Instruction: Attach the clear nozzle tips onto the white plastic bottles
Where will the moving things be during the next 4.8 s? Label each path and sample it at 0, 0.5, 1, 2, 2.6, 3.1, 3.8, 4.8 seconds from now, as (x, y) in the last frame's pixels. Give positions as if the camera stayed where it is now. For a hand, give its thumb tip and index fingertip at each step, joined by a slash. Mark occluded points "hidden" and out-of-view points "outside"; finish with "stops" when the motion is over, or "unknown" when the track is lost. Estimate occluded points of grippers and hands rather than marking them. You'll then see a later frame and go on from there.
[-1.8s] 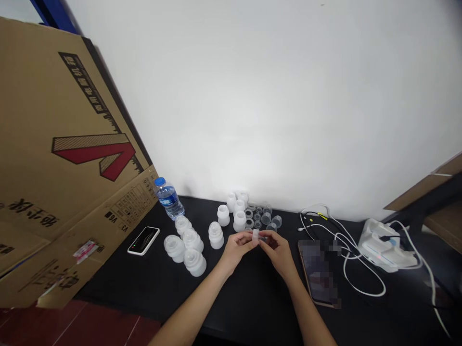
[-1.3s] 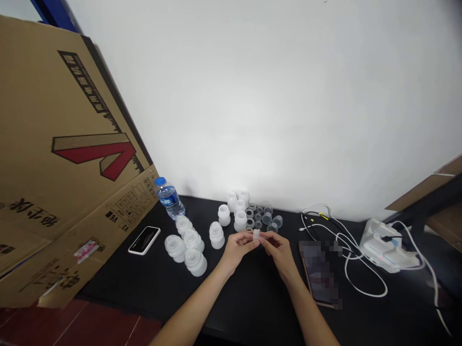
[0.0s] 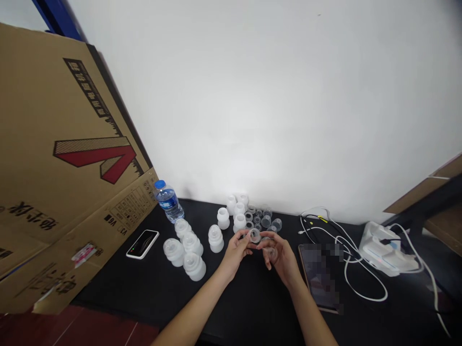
translucent screw collar ring: (255, 235) (252, 234) (251, 234) (256, 238) (261, 243) (263, 245) (255, 242) (249, 240)
clear nozzle tip: (271, 254) (253, 279) (238, 283) (258, 241) (262, 244) (265, 245) (256, 242) (250, 236)
left hand: (251, 233)/(252, 232) (248, 232)/(248, 232) (246, 231)/(249, 232) (253, 238)/(256, 233) (262, 256)/(264, 241) (261, 258)/(266, 243) (250, 244)/(253, 236) (248, 242)/(246, 237)
right hand: (275, 233)/(261, 235) (274, 235)/(267, 246) (242, 295)/(241, 279) (260, 243)/(262, 243) (264, 244)/(264, 243) (265, 243)/(266, 245) (260, 246)/(257, 243) (257, 252)/(249, 242)

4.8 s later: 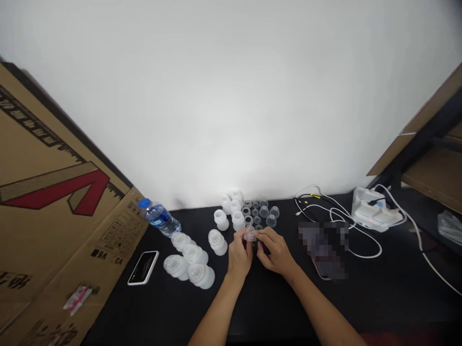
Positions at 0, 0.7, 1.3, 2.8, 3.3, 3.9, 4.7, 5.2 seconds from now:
translucent screw collar ring: (250, 235) (251, 234) (259, 241) (241, 225) (246, 227) stops
clear nozzle tip: (250, 232) (251, 230) (259, 239) hidden hidden hidden hidden hidden
white plastic bottle: (238, 220) (238, 220) (238, 220) (251, 238) stops
left hand: (249, 237)/(247, 232) (248, 234)/(249, 233) (255, 241)/(259, 236) (236, 225)/(240, 219) (243, 227)/(246, 224) (247, 228)/(246, 226) (243, 226)/(248, 222) (244, 226)/(246, 225)
right hand: (260, 245)/(250, 238) (266, 229)/(265, 227) (264, 227)/(257, 222) (242, 244)/(244, 237) (244, 240)/(243, 236) (246, 236)/(245, 231) (245, 239)/(245, 229) (243, 239)/(245, 234)

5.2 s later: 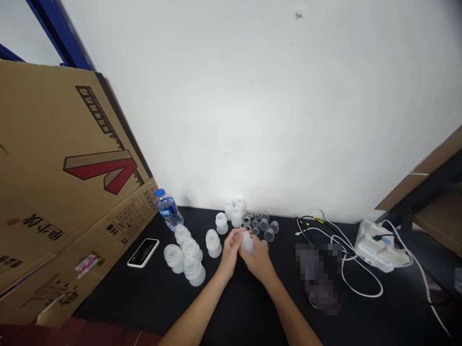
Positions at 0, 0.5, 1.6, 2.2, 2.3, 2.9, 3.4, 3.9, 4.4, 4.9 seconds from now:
translucent screw collar ring: (245, 234) (244, 234) (245, 236) (243, 236) (242, 236) (237, 233) (243, 234) (251, 239) (254, 242) (252, 243)
clear nozzle tip: hidden hidden hidden hidden hidden (234, 227) (243, 229) (251, 235) stops
white plastic bottle: (248, 244) (249, 253) (249, 257) (247, 247) (246, 247) (245, 249) (243, 253) (247, 260) (249, 263) (249, 263)
clear dome cap: (264, 246) (264, 246) (264, 246) (264, 246) (264, 246) (261, 248) (264, 243) (267, 226) (259, 232) (253, 237)
left hand: (243, 233)/(245, 233) (240, 231)/(246, 231) (241, 234)/(248, 234) (246, 235)/(251, 234) (245, 235)/(251, 235) (231, 227)/(243, 230) (240, 231)/(246, 229) (247, 237)/(256, 237) (262, 251)/(260, 250) (260, 248)/(258, 249)
right hand: (239, 245)/(241, 242) (239, 242)/(241, 251) (237, 248)/(240, 256) (239, 251)/(239, 242) (238, 251)/(238, 245) (260, 232)/(256, 243) (258, 245)/(265, 241) (269, 224)/(269, 224) (262, 229)/(259, 223) (259, 232)/(254, 229)

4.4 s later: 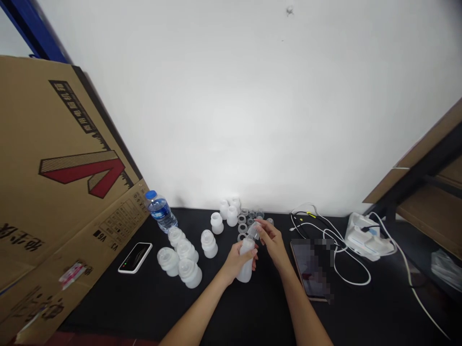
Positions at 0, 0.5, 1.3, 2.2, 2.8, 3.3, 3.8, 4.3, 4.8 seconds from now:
white plastic bottle: (245, 261) (245, 261) (245, 262) (242, 250) (223, 262) (210, 257) stops
clear dome cap: (254, 230) (248, 235) (247, 239) (245, 239) (219, 255) (206, 252) stops
left hand: (258, 249)/(256, 248) (256, 246)/(254, 246) (256, 249)/(249, 243) (250, 248)/(244, 236) (226, 265)/(223, 248) (233, 267)/(237, 255) (244, 242)/(244, 239) (240, 236)/(239, 233) (243, 236)/(242, 234)
right hand: (257, 227)/(255, 221) (254, 230)/(250, 227) (250, 233)/(254, 239) (252, 233)/(247, 233) (252, 230)/(249, 231) (251, 235)/(249, 235) (251, 231)/(249, 234) (250, 234)/(251, 231) (250, 240)/(250, 237)

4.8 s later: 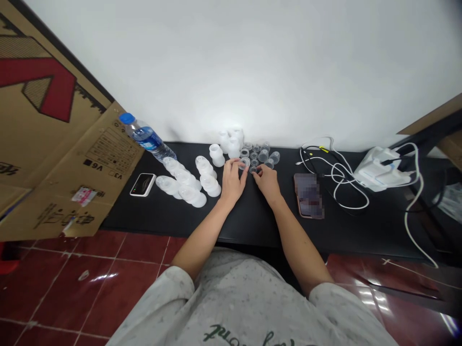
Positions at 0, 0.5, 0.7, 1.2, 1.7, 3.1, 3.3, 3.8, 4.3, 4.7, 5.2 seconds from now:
clear nozzle tip: (254, 170) (255, 170) (254, 170) (249, 165) (246, 164) (247, 163) (247, 164) (248, 163) (249, 167) (253, 165) (245, 164)
left hand: (246, 168)/(245, 166) (251, 170)/(242, 158) (252, 170)/(243, 158) (248, 167)/(240, 159) (247, 166)/(236, 157) (250, 167)/(245, 162) (250, 168)/(245, 162) (249, 167)/(245, 162) (253, 173)/(247, 164) (253, 169)/(250, 162) (239, 161)/(243, 166)
right hand: (253, 173)/(254, 171) (253, 172)/(252, 170) (252, 172)/(251, 171) (249, 169)/(251, 166) (249, 167)/(254, 156) (269, 156)/(253, 156) (269, 156)/(253, 156) (272, 154)/(253, 152) (255, 165)/(250, 156) (255, 164)/(252, 158) (245, 173)/(250, 158)

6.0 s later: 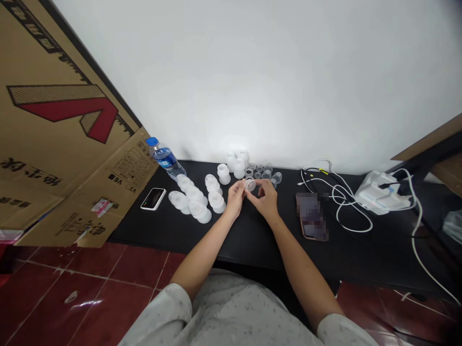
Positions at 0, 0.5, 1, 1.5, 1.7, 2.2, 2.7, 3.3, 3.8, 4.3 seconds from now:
translucent screw collar ring: (250, 185) (251, 186) (252, 182) (254, 181) (254, 181) (251, 182) (251, 183) (260, 175) (265, 177) (264, 181)
clear nozzle tip: (250, 185) (251, 186) (252, 182) (255, 182) (254, 181) (251, 183) (251, 184) (260, 177) (267, 175) (267, 178)
white plastic bottle: (224, 174) (224, 174) (224, 174) (225, 172) (227, 172) (231, 175) (234, 178) (240, 179) (251, 186) (254, 194)
left hand: (244, 180)/(248, 186) (242, 180)/(247, 183) (240, 180)/(230, 166) (236, 178)/(216, 168) (237, 178)/(217, 169) (238, 178)/(227, 169) (241, 180)/(230, 171) (243, 179)/(237, 174) (255, 185)/(252, 181) (254, 184)/(258, 191)
right hand: (247, 190)/(252, 184) (249, 190)/(254, 180) (249, 188)/(256, 180) (251, 188)/(255, 180) (252, 188)/(250, 180) (249, 189)/(249, 181) (249, 190)/(256, 177) (259, 181)/(261, 174) (272, 175)/(268, 174) (271, 176)/(267, 176)

